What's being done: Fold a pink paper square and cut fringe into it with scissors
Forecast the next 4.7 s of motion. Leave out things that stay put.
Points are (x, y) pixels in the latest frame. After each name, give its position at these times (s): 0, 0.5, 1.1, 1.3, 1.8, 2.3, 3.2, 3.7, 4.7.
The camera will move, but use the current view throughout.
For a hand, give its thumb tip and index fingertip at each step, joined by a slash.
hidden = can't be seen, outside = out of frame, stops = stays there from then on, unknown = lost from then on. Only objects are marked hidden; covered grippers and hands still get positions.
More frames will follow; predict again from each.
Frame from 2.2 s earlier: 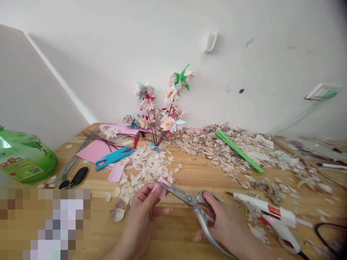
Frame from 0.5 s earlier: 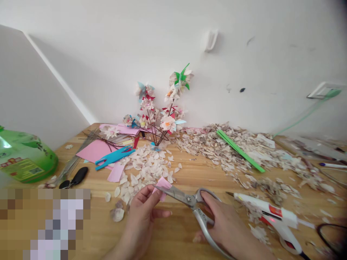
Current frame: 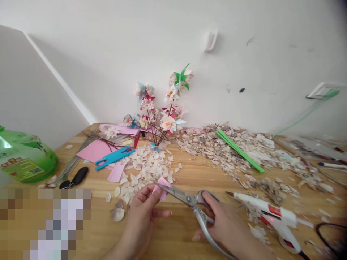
right hand: (199, 227)/(202, 210) (198, 229)/(202, 210) (198, 229)/(200, 209) (197, 229)/(202, 210) (196, 232)/(204, 213) (195, 236)/(198, 208) (195, 232)/(203, 214) (198, 233)/(198, 209) (194, 235)/(199, 211)

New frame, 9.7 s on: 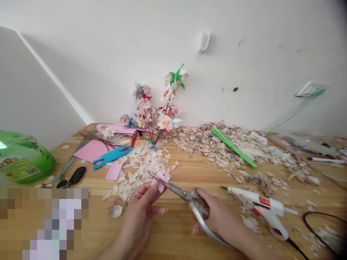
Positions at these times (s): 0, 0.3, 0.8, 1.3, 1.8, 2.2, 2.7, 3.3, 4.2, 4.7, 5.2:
right hand: (191, 228)/(196, 205) (192, 229)/(192, 199) (191, 232)/(193, 203) (190, 229)/(196, 205) (193, 231)/(193, 200) (191, 231)/(195, 204) (191, 230)/(197, 208) (194, 229)/(193, 200) (192, 231)/(194, 202) (192, 230)/(192, 199) (191, 230)/(196, 205)

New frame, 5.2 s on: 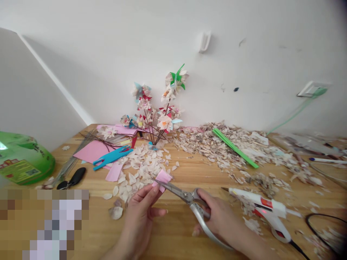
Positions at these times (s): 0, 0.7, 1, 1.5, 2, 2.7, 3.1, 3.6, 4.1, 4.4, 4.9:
right hand: (192, 232)/(197, 206) (193, 225)/(200, 208) (194, 229)/(195, 201) (192, 230)/(194, 201) (192, 227)/(196, 204) (193, 233)/(196, 205) (192, 231)/(193, 202) (192, 231)/(194, 204) (192, 232)/(197, 208) (194, 229)/(193, 200) (192, 228)/(195, 204)

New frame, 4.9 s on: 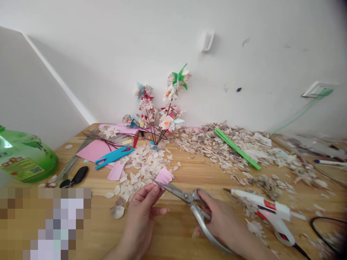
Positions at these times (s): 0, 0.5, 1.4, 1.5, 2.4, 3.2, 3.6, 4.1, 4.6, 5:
right hand: (194, 228)/(197, 205) (193, 227)/(200, 207) (194, 232)/(200, 208) (195, 233)/(199, 207) (193, 233)/(195, 204) (194, 228)/(198, 206) (194, 231)/(194, 202) (194, 237)/(195, 204) (191, 231)/(197, 206) (192, 225)/(199, 208)

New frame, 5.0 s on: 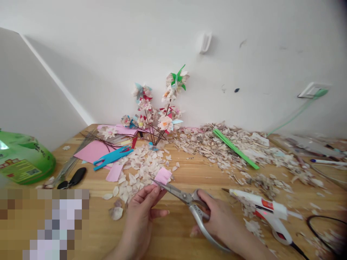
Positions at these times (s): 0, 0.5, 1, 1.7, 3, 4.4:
right hand: (191, 226)/(198, 208) (193, 235)/(194, 201) (193, 234)/(195, 206) (192, 229)/(199, 208) (191, 231)/(196, 207) (191, 234)/(194, 207)

